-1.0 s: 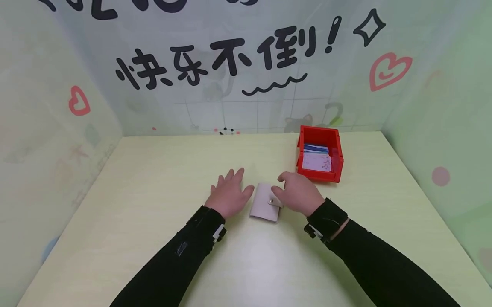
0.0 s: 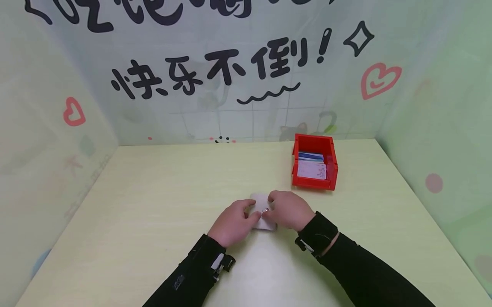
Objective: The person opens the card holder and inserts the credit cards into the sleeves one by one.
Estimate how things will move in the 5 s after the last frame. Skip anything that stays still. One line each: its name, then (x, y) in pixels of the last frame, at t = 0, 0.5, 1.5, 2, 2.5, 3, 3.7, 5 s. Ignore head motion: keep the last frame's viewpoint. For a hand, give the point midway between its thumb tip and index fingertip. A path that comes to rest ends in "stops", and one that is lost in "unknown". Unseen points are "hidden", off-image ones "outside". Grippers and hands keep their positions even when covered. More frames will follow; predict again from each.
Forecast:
pale pink card holder: (262, 211) (261, 212) (262, 212) (265, 210) (263, 205) (262, 210) (253, 207) (256, 207)
left hand: (254, 205) (254, 211) (256, 215) (264, 217) (270, 214) (255, 206) (240, 204) (257, 204)
right hand: (262, 209) (260, 209) (263, 205) (274, 200) stops

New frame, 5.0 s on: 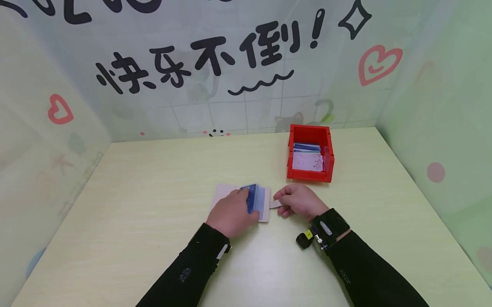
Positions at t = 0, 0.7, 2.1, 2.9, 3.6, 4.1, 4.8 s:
pale pink card holder: (249, 202) (247, 202) (241, 203) (236, 205) (232, 212) stops
pink floral card: (307, 162) (307, 162) (307, 162) (307, 162) (307, 162) (307, 162) (296, 162)
left hand: (250, 199) (247, 193) (222, 199) (226, 197) (225, 189) (226, 190) unknown
right hand: (271, 197) (271, 197) (272, 196) (281, 188) (299, 166) stops

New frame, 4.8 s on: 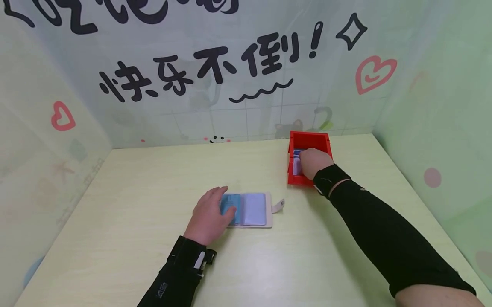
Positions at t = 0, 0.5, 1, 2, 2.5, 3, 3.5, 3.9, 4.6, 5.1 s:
pink floral card: (298, 167) (300, 165) (305, 151) (256, 202) (248, 201) (238, 201) (233, 205) (234, 206) (234, 206) (238, 208)
right hand: (300, 169) (298, 163) (303, 149) (260, 188) (257, 192) (258, 201) (258, 205) stops

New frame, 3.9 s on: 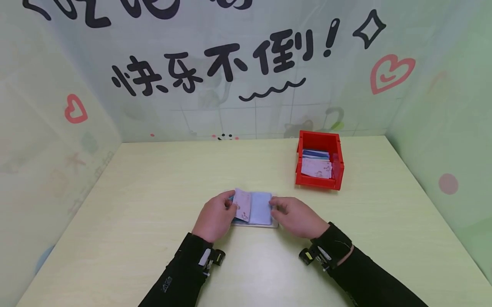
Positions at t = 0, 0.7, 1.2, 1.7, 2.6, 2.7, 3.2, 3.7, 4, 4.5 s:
pink floral card: (242, 206) (242, 205) (244, 206) (246, 205) (248, 207) (248, 207) (251, 207) (255, 208) (257, 209) (261, 209)
left hand: (233, 196) (233, 196) (235, 197) (236, 197) (238, 201) (239, 202) (241, 202) (246, 203) (248, 203) (254, 209)

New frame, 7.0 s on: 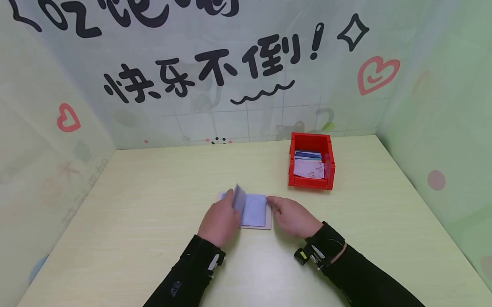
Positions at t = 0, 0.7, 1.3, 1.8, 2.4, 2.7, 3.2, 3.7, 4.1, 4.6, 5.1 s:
pink floral card: (239, 202) (234, 208) (232, 209) (230, 211) stops
pink floral card: (309, 170) (309, 170) (309, 170) (309, 170) (309, 170) (309, 170) (294, 169) (294, 169) (293, 169) (294, 166) (296, 156)
left hand: (231, 198) (227, 202) (224, 207) (225, 209) (227, 209) (228, 209) (228, 208) stops
right hand: (264, 203) (264, 204) (264, 204) (276, 189) (299, 168) (302, 170) (302, 172) (302, 170) (301, 167) (301, 166) (302, 160)

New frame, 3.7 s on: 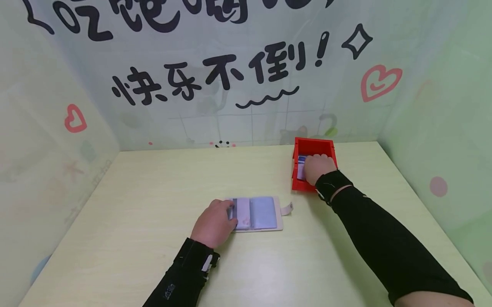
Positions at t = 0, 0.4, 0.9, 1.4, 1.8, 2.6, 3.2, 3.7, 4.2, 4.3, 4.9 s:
pink floral card: (301, 171) (300, 172) (302, 169) (306, 158) (280, 173) (257, 208) (250, 211) (243, 214) (240, 196) (241, 195) (252, 203)
left hand: (232, 210) (232, 210) (233, 210) (233, 207) (233, 202) (242, 197) (247, 206) (241, 207) (233, 200) (231, 200) (230, 210)
right hand: (305, 174) (304, 171) (304, 170) (306, 164) (282, 168) (252, 198) (245, 207) (248, 199) (250, 199) (252, 197) (261, 197)

